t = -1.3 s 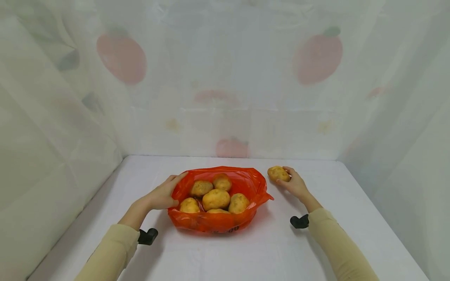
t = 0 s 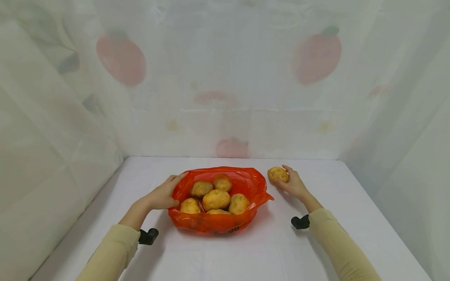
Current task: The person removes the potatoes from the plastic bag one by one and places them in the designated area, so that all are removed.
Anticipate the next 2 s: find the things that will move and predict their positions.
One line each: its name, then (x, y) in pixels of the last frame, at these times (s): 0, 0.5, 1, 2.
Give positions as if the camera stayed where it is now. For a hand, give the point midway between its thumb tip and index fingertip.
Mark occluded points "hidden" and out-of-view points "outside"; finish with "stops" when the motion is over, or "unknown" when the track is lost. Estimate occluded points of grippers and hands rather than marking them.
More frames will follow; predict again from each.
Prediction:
right hand: (276, 173) (276, 169) (270, 166) (246, 176)

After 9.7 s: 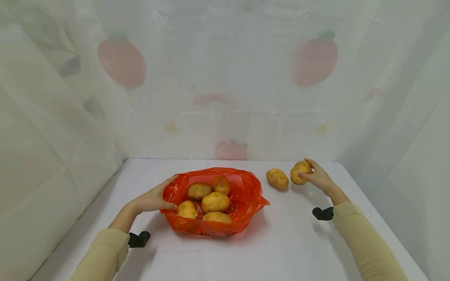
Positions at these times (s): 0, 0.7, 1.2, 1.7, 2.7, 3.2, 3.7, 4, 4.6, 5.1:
yellow potato: (301, 173) (299, 178) (298, 178) stops
right hand: (298, 167) (296, 172) (295, 173) (295, 173) (294, 174) (294, 175) (296, 174) (298, 172) (296, 167) (288, 167)

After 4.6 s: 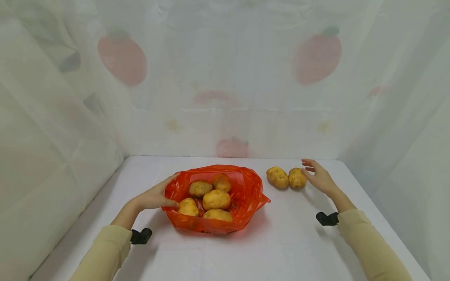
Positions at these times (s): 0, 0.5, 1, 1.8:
right hand: (298, 165) (290, 165) (281, 168) (254, 175)

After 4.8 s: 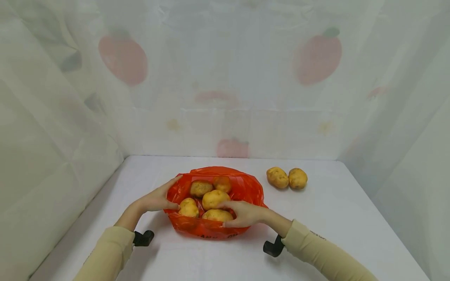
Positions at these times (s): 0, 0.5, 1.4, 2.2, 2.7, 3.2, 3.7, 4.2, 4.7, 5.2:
yellow potato: (217, 216) (217, 216) (215, 223) (218, 216) (222, 208) (231, 196) (243, 182) (259, 172) (274, 167) (288, 161)
right hand: (214, 219) (212, 213) (209, 223) (212, 216) (216, 206) (226, 193) (241, 181) (257, 170) (271, 165) (286, 159)

